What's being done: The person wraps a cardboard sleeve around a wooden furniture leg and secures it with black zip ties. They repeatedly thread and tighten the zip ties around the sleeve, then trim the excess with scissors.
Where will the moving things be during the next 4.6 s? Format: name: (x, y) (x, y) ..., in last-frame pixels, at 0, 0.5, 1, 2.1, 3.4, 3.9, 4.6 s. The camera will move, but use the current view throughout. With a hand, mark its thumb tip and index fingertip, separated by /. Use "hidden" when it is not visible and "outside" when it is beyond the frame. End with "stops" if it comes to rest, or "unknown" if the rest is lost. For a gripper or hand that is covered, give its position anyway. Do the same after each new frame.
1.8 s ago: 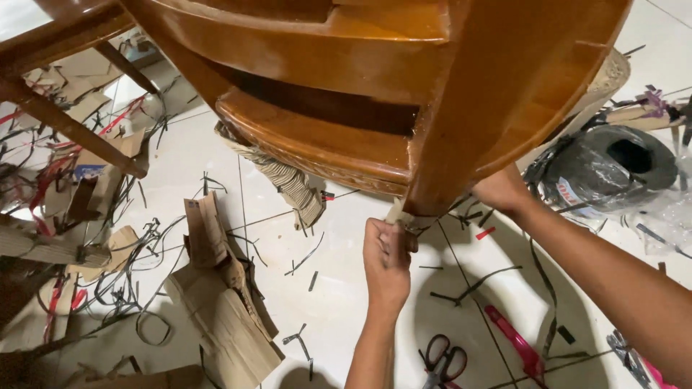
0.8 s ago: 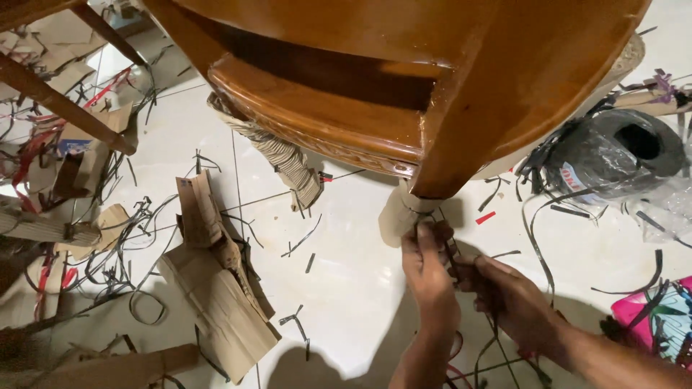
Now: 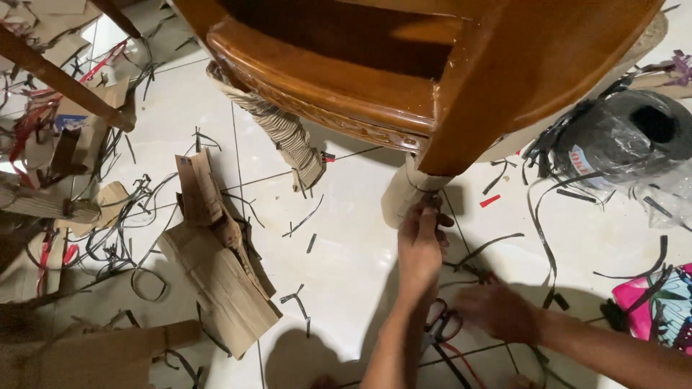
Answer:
black-handled scissors: (434, 332) (455, 339) (545, 317) (488, 215) (514, 341) (496, 352) hidden
black plastic tie strip: (437, 216) (429, 211) (426, 219) (426, 217) (377, 234) (442, 242) (395, 246)
left hand: (429, 210)/(443, 206) (425, 207)/(446, 216) (425, 214)/(444, 218) (423, 217)/(442, 228) (361, 226)/(382, 226) (437, 242)/(434, 229) (416, 231)/(376, 220)
right hand: (474, 316)/(462, 315) (467, 345)/(464, 332) (573, 339)/(552, 311) (494, 227)/(466, 228) (512, 347)/(501, 339) (476, 284)/(479, 295) (548, 209)/(535, 196)

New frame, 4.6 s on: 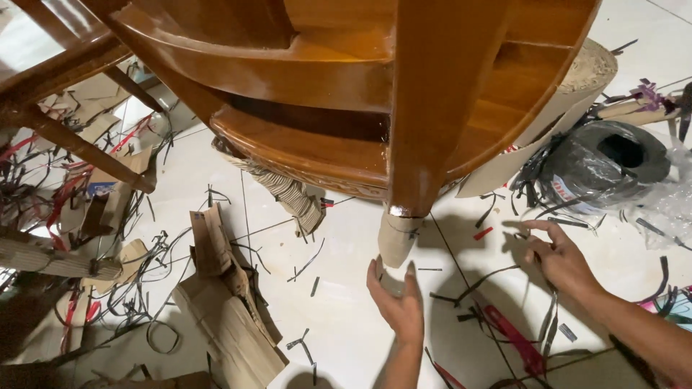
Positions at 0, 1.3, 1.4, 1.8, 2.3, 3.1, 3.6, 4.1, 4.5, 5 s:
black plastic tie strip: (391, 285) hidden hidden hidden (379, 259) (373, 264) (386, 264) (405, 267) (403, 264) (403, 260)
left hand: (409, 270)/(372, 262) (423, 246)/(410, 229) (420, 248)/(407, 228) (424, 249)/(395, 220) (377, 243)/(383, 233) (356, 259)/(368, 253) (374, 266)/(385, 259) (405, 274)/(405, 263) (411, 270)/(408, 255) (410, 263)/(421, 266)
right hand: (533, 240)/(520, 228) (435, 220)/(433, 202) (415, 225)/(412, 215) (411, 238)/(408, 228) (415, 237)/(417, 236) (420, 242)/(416, 246) (394, 262)/(413, 254) (390, 257)/(401, 259) (388, 255)/(410, 262) (419, 258)/(414, 253)

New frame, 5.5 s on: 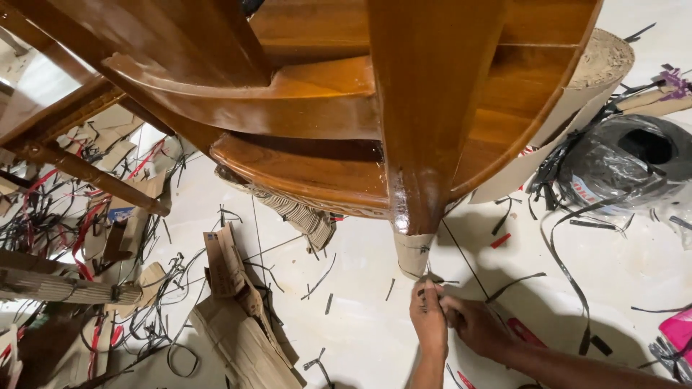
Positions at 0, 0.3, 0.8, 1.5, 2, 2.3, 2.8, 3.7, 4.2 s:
left hand: (427, 283)/(435, 286) (424, 291)/(440, 304) (424, 298)/(432, 286) (410, 279)/(415, 297) (406, 285)/(407, 303) (410, 284)/(409, 304) (410, 289)/(414, 303) (415, 293)/(419, 301) (421, 293)/(424, 296)
right hand: (454, 315)/(449, 317) (452, 308)/(446, 315) (416, 280)/(415, 282) (424, 287)/(432, 296) (417, 277)/(430, 271) (422, 283)/(424, 278) (411, 280)/(411, 288) (422, 287)/(424, 280) (415, 288)/(414, 285)

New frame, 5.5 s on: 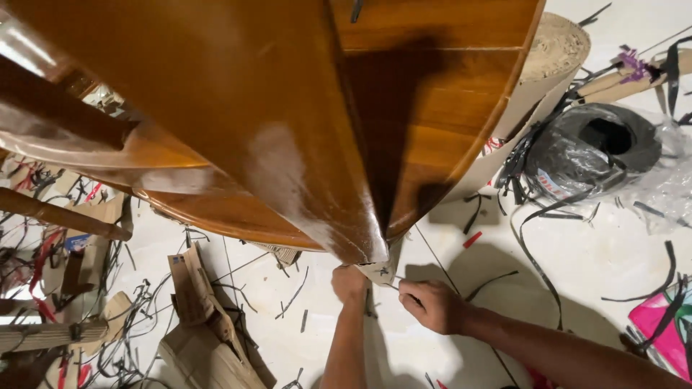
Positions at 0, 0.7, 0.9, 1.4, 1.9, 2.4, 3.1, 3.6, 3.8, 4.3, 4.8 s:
left hand: (362, 266)/(363, 273) (354, 260)/(350, 263) (356, 257)/(355, 261) (357, 264)/(355, 270) (384, 298)/(385, 323) (381, 303)/(396, 302) (371, 300)/(369, 304) (374, 293)/(374, 294) (383, 301)/(383, 302) (408, 309)/(408, 327) (373, 296)/(382, 305)
right hand: (405, 298)/(416, 304) (399, 295)/(411, 310) (402, 301)/(408, 307) (403, 290)/(419, 299) (406, 282)/(421, 291) (410, 287)/(422, 293) (409, 290)/(424, 301) (431, 300)/(411, 306) (412, 330)/(400, 317) (402, 314)/(399, 312) (397, 315)/(384, 308)

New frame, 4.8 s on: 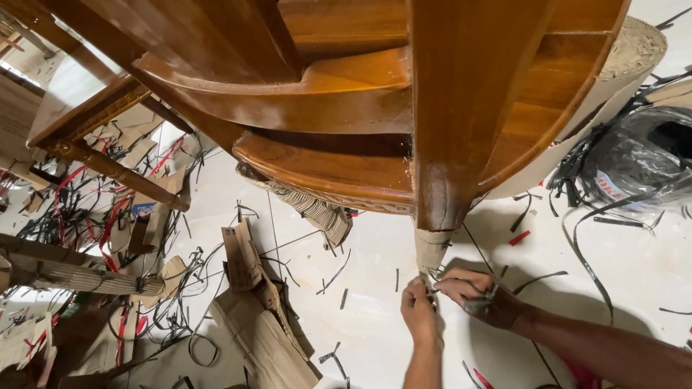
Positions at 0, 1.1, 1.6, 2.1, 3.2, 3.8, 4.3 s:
pink utility knife: (582, 375) (582, 375) (582, 375) (582, 375) (582, 375) (582, 375) (556, 341)
black plastic tie strip: (435, 281) (432, 280) (447, 275) (439, 278) (450, 289) (437, 328) (440, 330)
left hand: (418, 280)/(427, 290) (412, 283)/(418, 291) (388, 259)/(397, 262) (399, 246)/(395, 255) (396, 262)/(405, 277) (432, 282)/(438, 286) (430, 288)/(437, 287)
right hand: (447, 296)/(433, 289) (452, 281)/(451, 284) (477, 288)/(480, 296) (438, 297)/(455, 304) (484, 341)/(471, 333) (516, 375)/(462, 349) (554, 342)/(572, 348)

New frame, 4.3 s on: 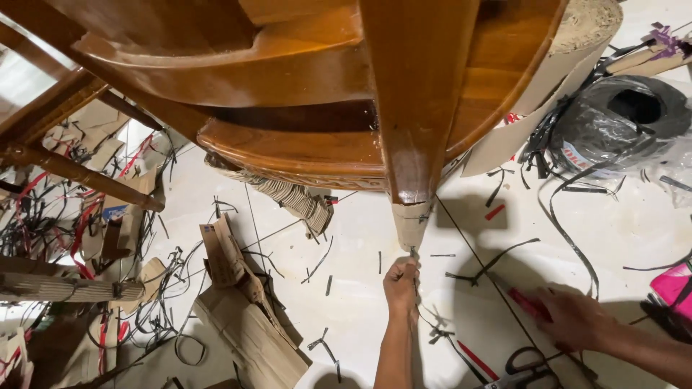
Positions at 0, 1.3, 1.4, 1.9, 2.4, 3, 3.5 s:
pink utility knife: (529, 304) (444, 263) (442, 263) (449, 274) (474, 301) (488, 295) (488, 295)
black plastic tie strip: (424, 307) (424, 305) (424, 304) (425, 300) (445, 263) (445, 252) (484, 213)
left hand: (412, 267)/(418, 265) (406, 267)/(413, 276) (406, 269)/(412, 277) (401, 265)/(409, 282) (454, 275)/(446, 289) (443, 255)/(426, 249) (432, 209)/(408, 200)
right hand: (530, 308)/(547, 312) (445, 273)/(446, 265) (442, 272)/(444, 263) (459, 284)/(464, 289) (476, 292)/(488, 295) (466, 263)/(463, 277) (478, 200)/(466, 211)

